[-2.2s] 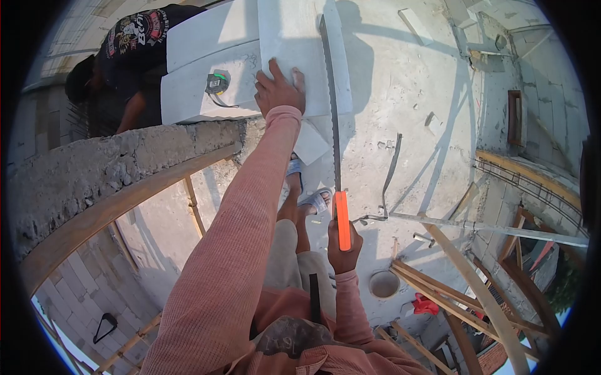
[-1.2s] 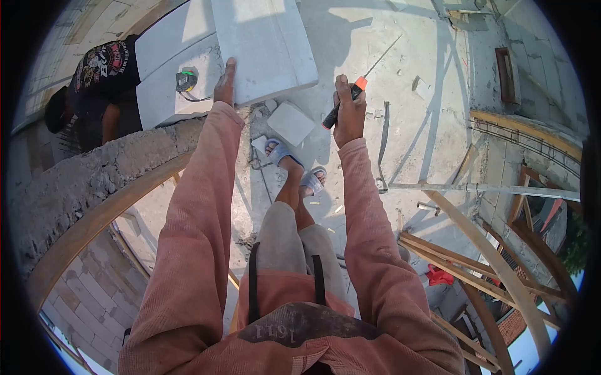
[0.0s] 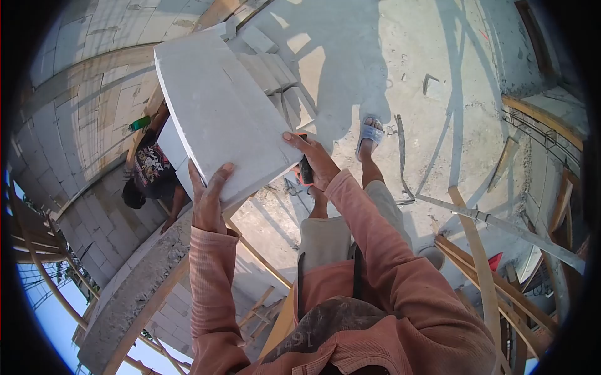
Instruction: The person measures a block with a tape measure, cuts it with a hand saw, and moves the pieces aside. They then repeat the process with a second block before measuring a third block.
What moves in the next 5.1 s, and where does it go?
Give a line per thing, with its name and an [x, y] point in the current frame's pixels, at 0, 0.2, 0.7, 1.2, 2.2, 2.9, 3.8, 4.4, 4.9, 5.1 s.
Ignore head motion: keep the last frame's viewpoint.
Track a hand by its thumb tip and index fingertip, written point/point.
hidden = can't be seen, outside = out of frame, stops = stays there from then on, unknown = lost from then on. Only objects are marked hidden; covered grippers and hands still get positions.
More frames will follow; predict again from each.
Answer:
hand saw with orange handle: [303, 167] [318, 186] [378, 135] [395, 147] [418, 149] [410, 164] [450, 155] [433, 166] [427, 175] [413, 177]
large white concrete block: [225, 112] [250, 95] [381, 80] [389, 84] [388, 88] [388, 88] [398, 93] [407, 97] [417, 103] [416, 106]
left hand: [227, 171]/[203, 156] [197, 145]/[198, 125] [354, 72]/[362, 54] [358, 89]/[359, 62] [348, 94]/[347, 84] [339, 45]/[330, 53] [362, 90]/[374, 100] [391, 78]/[376, 53] [403, 105]/[402, 123] [382, 113]/[397, 121]
right hand: [286, 137]/[284, 145] [307, 130]/[296, 150] [417, 101]/[403, 98] [419, 105]/[405, 114] [405, 183]/[400, 192] [399, 192]/[393, 198] [447, 191]/[441, 202] [432, 198]/[420, 206] [421, 195]/[404, 194] [402, 185]/[387, 179]

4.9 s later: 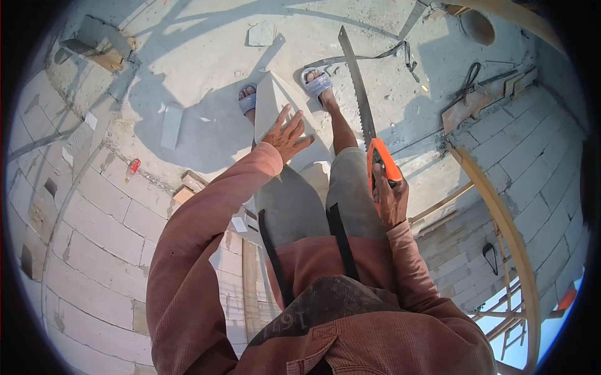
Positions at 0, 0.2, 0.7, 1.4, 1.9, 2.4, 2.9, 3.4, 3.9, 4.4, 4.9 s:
hand saw with orange handle: [365, 117] [367, 141] [383, 191] [340, 254] [312, 243] [292, 239] stops
large white concrete block: [284, 117] [287, 115] [275, 123] [291, 125] [288, 117] [290, 97] [291, 94] [316, 63] [328, 55] [317, 51] [317, 60]
green and black tape measure: [351, 250] [351, 250] [351, 250] [351, 250] [351, 250] [351, 250] [350, 251] [359, 244] [352, 136] [377, 105] [366, 92]
left hand: [289, 143]/[309, 137] [301, 171]/[307, 137] [318, 133]/[304, 118] [288, 171]/[325, 147] [287, 155]/[331, 142] [292, 136]/[343, 120] [295, 138]/[344, 122] [387, 104]/[390, 80] [401, 95]/[402, 78] [387, 84]/[389, 71] [370, 89]/[367, 88]
right hand: [379, 171]/[377, 176] [364, 193]/[357, 200] [352, 232]/[348, 237] [297, 263]/[295, 266] [264, 248]/[274, 252] [328, 262]/[328, 263] [355, 246]/[351, 251] [362, 255]/[368, 242] [365, 140]/[360, 133] [381, 108]/[382, 100] [370, 95]/[371, 89]

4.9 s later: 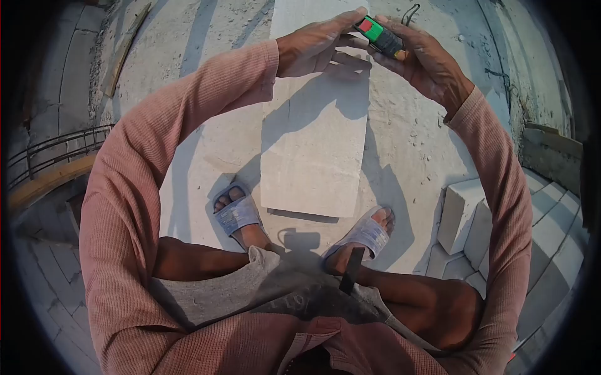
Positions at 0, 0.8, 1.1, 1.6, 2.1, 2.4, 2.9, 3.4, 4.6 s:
green and black tape measure: [381, 37] [380, 54] [384, 41] [400, 10] [398, 11] [398, 11] [397, 11] [397, 7] [399, 33]
left hand: [364, 15]/[371, 31] [361, 47]/[356, 40] [364, 31]/[359, 28] [356, 2]/[350, 0] outside outside outside [356, 10]/[353, 4] [351, 21]/[345, 14]
right hand: [385, 22]/[375, 23] [367, 43]/[370, 43] [372, 31]/[376, 33] [386, 14]/[389, 12] [376, 6]/[378, 7] [374, 4]/[376, 7] [377, 10]/[377, 12] [376, 14]/[376, 16] [375, 30]/[378, 33]

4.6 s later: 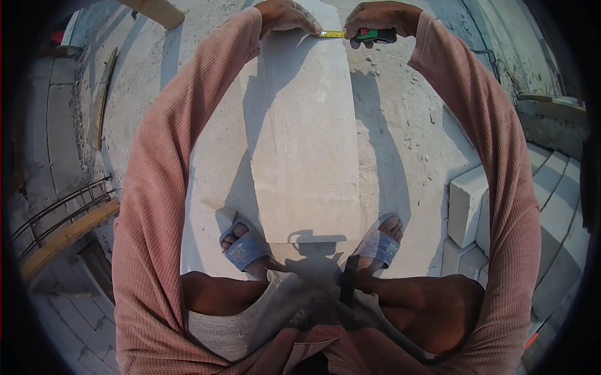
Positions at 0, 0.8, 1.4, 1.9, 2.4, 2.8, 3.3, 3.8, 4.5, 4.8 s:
green and black tape measure: [375, 36] [383, 80] [388, 108] [389, 129] [391, 156] [394, 153] [394, 124] [365, 141] [336, 257] [337, 271]
left hand: [320, 34]/[313, 25] [327, 82]/[317, 75] [330, 108]/[321, 96] [335, 126]/[326, 122] [337, 156]/[327, 151] [339, 148]/[331, 142] [343, 107]/[330, 84] [332, 85]/[340, 87] [339, 237]/[345, 238] [341, 249]/[349, 252]
right hand: [348, 37]/[352, 39] [358, 80]/[361, 81] [361, 108]/[367, 110] [361, 125]/[366, 128] [366, 155]/[371, 154] [363, 146]/[369, 150] [376, 106]/[365, 107] [359, 112]/[354, 106] [345, 168]/[345, 154] [341, 157]/[341, 152]

